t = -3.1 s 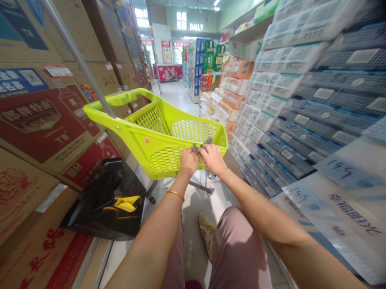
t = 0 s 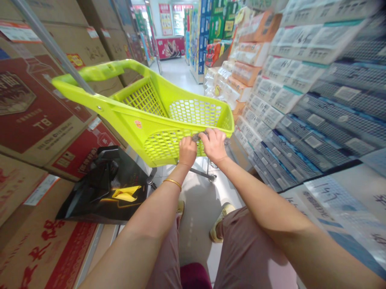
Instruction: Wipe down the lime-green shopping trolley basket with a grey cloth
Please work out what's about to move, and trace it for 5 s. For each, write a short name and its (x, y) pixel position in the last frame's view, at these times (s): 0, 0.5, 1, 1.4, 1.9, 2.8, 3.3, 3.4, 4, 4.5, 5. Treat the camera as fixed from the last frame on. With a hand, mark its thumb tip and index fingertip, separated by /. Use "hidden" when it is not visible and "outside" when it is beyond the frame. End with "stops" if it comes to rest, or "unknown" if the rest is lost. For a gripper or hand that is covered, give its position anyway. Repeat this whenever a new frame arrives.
grey cloth: (201, 136) (205, 143) (202, 136) (204, 142) (204, 135) (203, 142) (204, 137) (205, 140) (202, 132) (202, 148) (203, 134)
right hand: (202, 140)/(198, 135) (200, 152)/(198, 150) (202, 140)/(199, 136) (200, 150)/(198, 147) (202, 140)/(198, 137) (199, 151)/(197, 150) (200, 147)/(197, 144) (199, 152)/(197, 150) (205, 135)/(201, 131) (199, 158)/(198, 157) (209, 134)/(204, 131)

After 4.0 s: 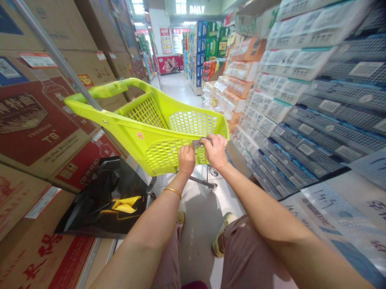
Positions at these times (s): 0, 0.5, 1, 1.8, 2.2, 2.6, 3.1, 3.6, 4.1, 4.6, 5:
grey cloth: (200, 142) (202, 157) (201, 144) (208, 141) (206, 140) (211, 144) (209, 140) (211, 147) (206, 143) (210, 146) (207, 149)
left hand: (193, 149)/(194, 146) (193, 149)/(193, 145) (193, 149)/(193, 145) (205, 150)/(204, 147) (206, 148)/(206, 150) (206, 151)/(205, 147) (206, 149)/(204, 148) (203, 151)/(203, 147) (203, 150)/(203, 149) (202, 151)/(202, 148) (202, 151)/(201, 147)
right hand: (204, 144)/(199, 141) (199, 167)/(198, 166) (207, 144)/(202, 142) (212, 144)/(209, 140) (212, 143)/(208, 139) (211, 152)/(207, 149) (214, 144)/(210, 139) (209, 157)/(205, 155) (210, 144)/(205, 140) (207, 154)/(204, 151) (205, 158)/(203, 156)

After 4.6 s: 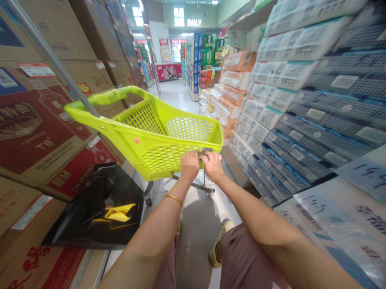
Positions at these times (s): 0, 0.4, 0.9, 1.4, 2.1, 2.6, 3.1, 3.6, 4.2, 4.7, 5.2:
grey cloth: (205, 153) (203, 156) (200, 151) (203, 153) (204, 153) (202, 148) (202, 159) (201, 150) (201, 151) (203, 153) (207, 143)
right hand: (203, 160)/(199, 157) (201, 164)/(198, 162) (202, 156)/(198, 154) (203, 160)/(199, 157) (201, 163)/(198, 160) (208, 151)/(203, 148) (200, 166)/(198, 164) (207, 153)/(201, 149) (204, 157)/(199, 155) (204, 159)/(200, 157) (208, 151)/(203, 149)

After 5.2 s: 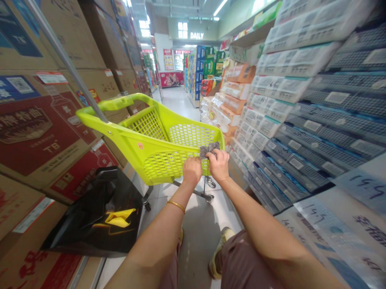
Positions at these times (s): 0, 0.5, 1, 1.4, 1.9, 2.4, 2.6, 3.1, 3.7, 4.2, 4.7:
grey cloth: (209, 150) (207, 161) (207, 161) (206, 157) (208, 148) (212, 140) (208, 146) (206, 148) (208, 150) (190, 147) (206, 148)
left hand: (199, 161)/(198, 162) (200, 160)/(199, 162) (200, 160)/(199, 162) (199, 160)/(199, 162) (200, 153)/(200, 150) (193, 147)/(193, 148) (193, 148)/(193, 148) (192, 150)/(194, 146) (190, 151)/(193, 147) (187, 148)/(189, 150) (187, 148)/(190, 150)
right hand: (210, 158)/(205, 155) (205, 167)/(201, 165) (205, 168)/(202, 166) (209, 161)/(204, 158) (210, 150)/(209, 145) (214, 145)/(214, 136) (212, 154)/(206, 142) (203, 156)/(205, 151) (204, 154)/(205, 144) (186, 147)/(188, 144) (205, 147)/(206, 147)

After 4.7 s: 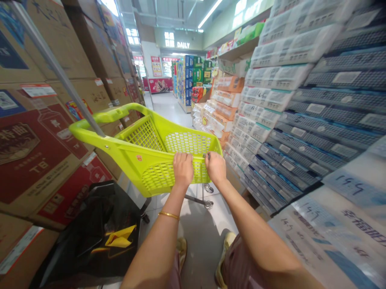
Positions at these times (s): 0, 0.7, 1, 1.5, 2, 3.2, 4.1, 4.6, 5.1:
lime-green shopping trolley: (160, 156) (161, 156) (163, 156) (167, 156) (172, 157) stops
grey cloth: (208, 157) (209, 156) (207, 155) (202, 155) (206, 157) (201, 160) (205, 158) (200, 159) (196, 160)
left hand: (191, 158)/(193, 159) (192, 159)/(193, 159) (196, 158)/(198, 159) (185, 156)/(186, 158) (188, 157)/(186, 158) stops
right hand: (207, 155)/(207, 155) (208, 156)/(207, 155) (206, 154)/(206, 154) (201, 155)/(201, 155) (204, 163)/(201, 152) (201, 171)/(195, 157) (206, 165)/(204, 154) (198, 163)/(197, 156) (199, 163)/(195, 157)

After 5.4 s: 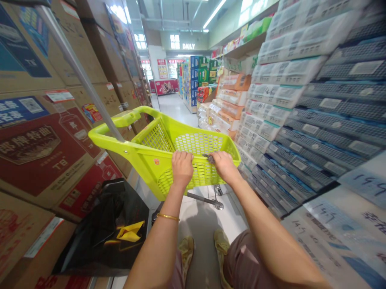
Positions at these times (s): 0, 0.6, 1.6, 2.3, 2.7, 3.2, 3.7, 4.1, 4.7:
lime-green shopping trolley: (178, 157) (179, 157) (181, 156) (184, 157) (191, 157) (195, 156) (195, 156) (192, 156) (191, 156)
grey cloth: (210, 158) (208, 159) (213, 158) (202, 158) (217, 157) (197, 154) (213, 156) (193, 155) (207, 157)
left hand: (192, 157)/(193, 160) (192, 157)/(193, 159) (195, 157)/(195, 160) (189, 155)/(189, 150) (188, 155)/(189, 153) (192, 155)/(194, 154) (192, 155)/(194, 155) (187, 155)/(190, 154) (187, 154)/(189, 155)
right hand: (214, 161)/(209, 156) (209, 162)/(206, 155) (215, 162)/(213, 155) (206, 160)/(201, 154) (218, 160)/(214, 153) (199, 156)/(193, 150) (212, 159)/(211, 153) (196, 156)/(190, 151) (207, 160)/(205, 153)

